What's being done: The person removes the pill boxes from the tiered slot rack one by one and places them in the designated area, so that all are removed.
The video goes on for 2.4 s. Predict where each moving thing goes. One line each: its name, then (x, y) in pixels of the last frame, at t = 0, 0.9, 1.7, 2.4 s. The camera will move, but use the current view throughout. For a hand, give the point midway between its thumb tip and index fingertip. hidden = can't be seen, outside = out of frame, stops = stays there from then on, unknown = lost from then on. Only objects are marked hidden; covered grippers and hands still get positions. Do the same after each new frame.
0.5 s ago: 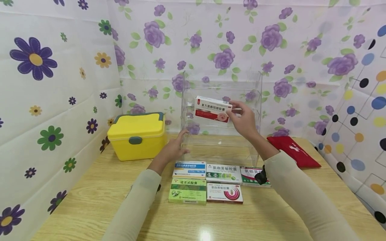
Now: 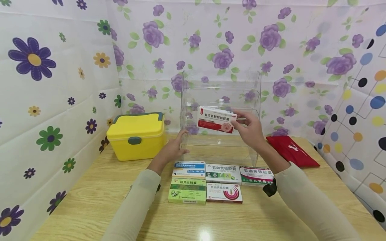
red and white pill box: (217, 119) (229, 146) (249, 173) (269, 193)
right hand: (229, 117) (243, 139) (262, 162) (280, 182)

